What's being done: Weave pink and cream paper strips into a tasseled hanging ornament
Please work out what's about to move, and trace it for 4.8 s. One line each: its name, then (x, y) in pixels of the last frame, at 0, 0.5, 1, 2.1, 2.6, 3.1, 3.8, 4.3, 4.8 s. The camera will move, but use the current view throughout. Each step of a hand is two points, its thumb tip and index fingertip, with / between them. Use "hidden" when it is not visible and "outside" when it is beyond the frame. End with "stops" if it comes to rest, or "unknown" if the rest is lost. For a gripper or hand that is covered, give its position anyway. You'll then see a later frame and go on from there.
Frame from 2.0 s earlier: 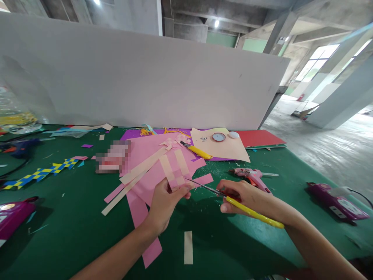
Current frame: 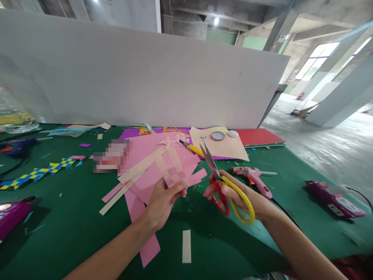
scissors with red and yellow handles: (222, 184) (225, 173) (224, 174) (225, 175) (219, 181) (258, 197) (228, 201) stops
woven pink and cream paper piece: (175, 171) (183, 176) (182, 174) (191, 178) (187, 180) (181, 179) stops
left hand: (187, 182)/(184, 183) (195, 191)/(192, 194) (195, 187)/(193, 190) (189, 182)/(187, 177) (197, 189)/(200, 195) (192, 183)/(195, 190) stops
right hand: (221, 189)/(212, 181) (210, 179)/(214, 175) (209, 178)/(214, 172) (217, 173)/(214, 171) (204, 185)/(209, 176) (246, 208)/(241, 193) (219, 214)/(220, 201) (218, 213)/(218, 199) (218, 214)/(217, 198)

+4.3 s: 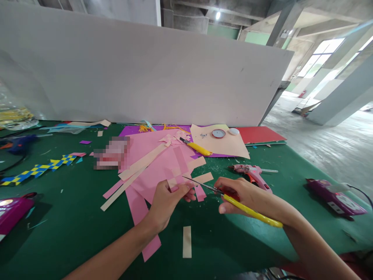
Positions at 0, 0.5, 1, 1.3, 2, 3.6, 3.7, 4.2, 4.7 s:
scissors with red and yellow handles: (227, 198) (227, 198) (226, 197) (226, 197) (226, 197) (210, 181) (207, 178) (194, 170) (189, 165)
woven pink and cream paper piece: (180, 177) (180, 177) (179, 177) (179, 176) (179, 176) (185, 174) (183, 172) (175, 166) (169, 164)
left hand: (192, 183)/(195, 186) (193, 183)/(195, 186) (193, 182)/(194, 187) (193, 181)/(194, 185) (192, 181)/(194, 185) (195, 185)/(201, 181) (195, 183)/(199, 181) (187, 176)/(186, 182) (180, 171)/(182, 175)
right hand: (218, 210)/(219, 196) (219, 210)/(218, 195) (217, 209)/(219, 195) (217, 209)/(220, 195) (220, 216)/(217, 193) (215, 166)/(196, 167) (212, 167)/(195, 172) (216, 163)/(213, 163) (203, 190)/(203, 198)

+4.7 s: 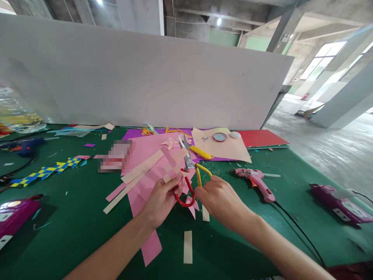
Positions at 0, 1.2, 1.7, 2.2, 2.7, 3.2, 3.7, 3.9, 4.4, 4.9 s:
scissors with red and yellow handles: (191, 170) (177, 160) (182, 160) (186, 164) (188, 165) (188, 166) (186, 165) (180, 160) (164, 149) (179, 161)
woven pink and cream paper piece: (171, 168) (154, 163) (158, 162) (163, 163) (163, 164) (165, 165) (164, 164) (156, 162) (138, 156) (155, 161)
left hand: (182, 175)/(183, 179) (166, 167)/(169, 164) (169, 168)/(173, 165) (175, 173)/(176, 177) (177, 173)/(177, 177) (177, 173)/(179, 175) (176, 171)/(178, 175) (170, 167)/(171, 167) (153, 159)/(154, 158) (165, 167)/(169, 164)
right hand: (204, 194)/(205, 203) (194, 194)/(202, 206) (204, 183)/(217, 197) (205, 178)/(199, 176) (225, 153)/(223, 163) (216, 158)/(218, 167) (197, 193)/(196, 201) (199, 244)/(195, 256) (214, 203)/(209, 215) (209, 181)/(209, 185)

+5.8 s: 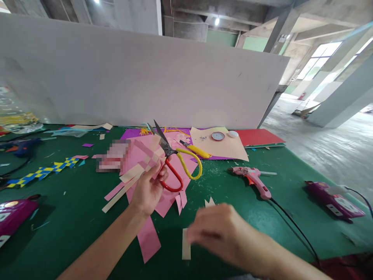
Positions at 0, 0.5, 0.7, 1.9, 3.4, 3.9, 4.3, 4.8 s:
scissors with red and yellow handles: (173, 156) (181, 160) (179, 159) (155, 144) (173, 160) (174, 160) (173, 160) (165, 154)
woven pink and cream paper piece: (150, 158) (156, 160) (154, 159) (127, 151) (151, 165) (151, 163) (150, 163) (141, 157)
short rectangular cream paper strip: (186, 244) (186, 244) (186, 244) (187, 232) hidden hidden hidden hidden
pink paper offcuts: (181, 201) (181, 201) (181, 201) (181, 201) (181, 201) outside hidden hidden
left hand: (161, 161)/(164, 162) (171, 168)/(171, 171) (170, 167)/(169, 170) (143, 154)/(145, 153) (162, 163)/(163, 164) (163, 164)/(163, 165) (163, 164)/(162, 165) (154, 159)/(155, 158)
right hand: (189, 237)/(185, 244) (212, 175)/(198, 171) (207, 170)/(206, 175) outside/(141, 236) unknown

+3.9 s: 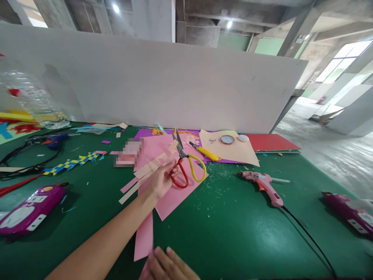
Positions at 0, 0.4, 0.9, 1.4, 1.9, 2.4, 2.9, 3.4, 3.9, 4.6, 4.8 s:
scissors with red and yellow handles: (185, 159) (185, 159) (178, 153) (171, 148) (176, 151) (177, 152) (177, 152) (175, 152) (174, 152) (181, 154) (188, 160)
woven pink and cream paper piece: (164, 161) (164, 161) (157, 154) (149, 151) (155, 153) (158, 155) (158, 155) (157, 155) (156, 156) (162, 157) (169, 162)
left hand: (176, 163)/(175, 164) (175, 162)/(175, 163) (168, 157)/(169, 157) (160, 154)/(161, 151) (166, 156)/(167, 155) (170, 159)/(171, 160) (170, 160)/(172, 160) (168, 160)/(169, 156) (167, 159)/(167, 156) (173, 161)/(176, 159) (182, 166)/(185, 166)

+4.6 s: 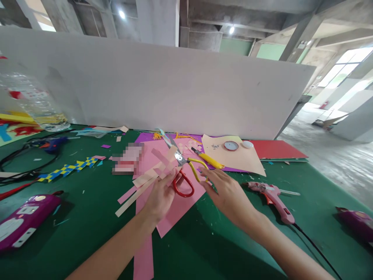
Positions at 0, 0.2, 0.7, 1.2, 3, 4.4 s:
scissors with red and yellow handles: (184, 163) (192, 170) (221, 169) (219, 174) (219, 195) (221, 180)
woven pink and cream paper piece: (164, 166) (171, 172) (175, 175) (191, 186) (182, 189) (187, 192)
left hand: (176, 171)/(178, 169) (185, 177)/(189, 177) (187, 181)/(185, 188) (203, 195)/(201, 187) (185, 181)/(182, 191) (190, 181)/(182, 193)
right hand: (204, 180)/(198, 168) (194, 189)/(196, 172) (215, 170)/(214, 178) (202, 186)/(203, 185) (211, 204)/(224, 206) (222, 196)/(213, 186)

